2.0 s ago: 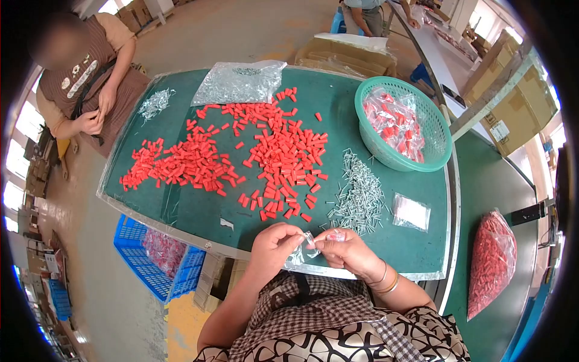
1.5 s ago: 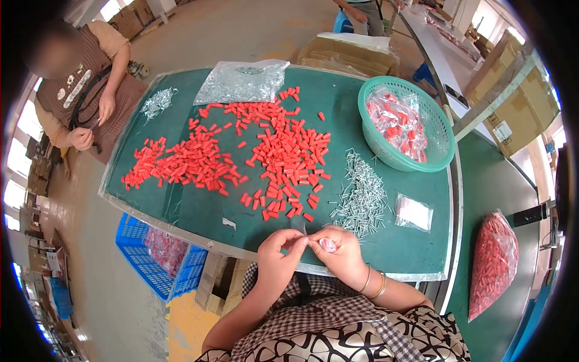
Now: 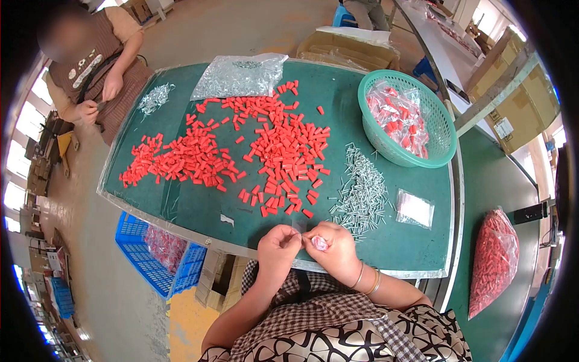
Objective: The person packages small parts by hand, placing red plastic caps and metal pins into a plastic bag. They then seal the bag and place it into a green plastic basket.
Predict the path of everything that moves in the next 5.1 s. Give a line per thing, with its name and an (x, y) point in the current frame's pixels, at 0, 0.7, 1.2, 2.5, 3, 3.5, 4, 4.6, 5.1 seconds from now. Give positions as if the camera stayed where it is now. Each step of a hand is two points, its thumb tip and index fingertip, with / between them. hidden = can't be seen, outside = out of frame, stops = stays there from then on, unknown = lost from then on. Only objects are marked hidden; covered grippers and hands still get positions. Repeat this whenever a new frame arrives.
small clear zip bag: (301, 232) (300, 230) (306, 220) (352, 245) (361, 238) (350, 229) (344, 227) stops
rolled bundle of small zip bags: (319, 243) (318, 241) (323, 243) (370, 249) (377, 246) (366, 236) (360, 235) (355, 235) (355, 234)
pinch of metal pins: hidden hidden hidden hidden hidden (330, 216) (343, 229) (339, 229) hidden
red plastic cap: (308, 214) (308, 214) (308, 214) (308, 214) (308, 214) (308, 214) (308, 214) (325, 221) (343, 228)
left hand: (298, 235)/(297, 236) (296, 235)/(293, 233) (296, 232)/(294, 227) (324, 222)/(325, 213) (331, 208)/(330, 204) (330, 216)/(329, 212) (304, 216)/(305, 205) (311, 212)/(317, 201) (334, 224)/(336, 214)
right hand: (306, 241)/(308, 239) (305, 238)/(307, 234) (310, 238)/(313, 234) (345, 262)/(347, 234) (354, 254)/(359, 228) (345, 243)/(349, 219) (338, 241)/(342, 218) (335, 241)/(338, 218) (334, 241)/(338, 217)

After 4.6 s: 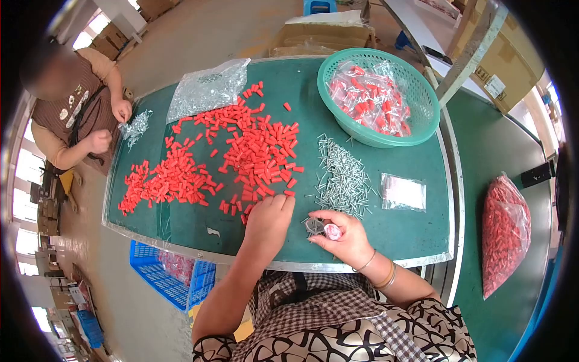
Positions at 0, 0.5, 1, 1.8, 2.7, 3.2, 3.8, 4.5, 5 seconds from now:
rolled bundle of small zip bags: (332, 232) (332, 231) (336, 228) (333, 231) (336, 228) (340, 224) (340, 224) (353, 211) (358, 212)
red plastic cap: (301, 221) (317, 227) (315, 222) hidden hidden hidden hidden (320, 219) hidden
left hand: (287, 213)/(290, 201) (303, 225)/(301, 215) (292, 201)/(292, 192) (314, 232)/(315, 223) (304, 229)/(303, 225) (296, 228)/(295, 222) (305, 230)/(304, 226) (301, 212)/(299, 210) (323, 172)/(326, 164)
right hand: (311, 241)/(312, 216) (310, 241)/(312, 216) (313, 238)/(315, 212) (313, 237)/(316, 212) (317, 229)/(318, 226) (318, 227)/(319, 224) (316, 230)/(316, 226) (337, 212)/(328, 207) (354, 203)/(342, 191)

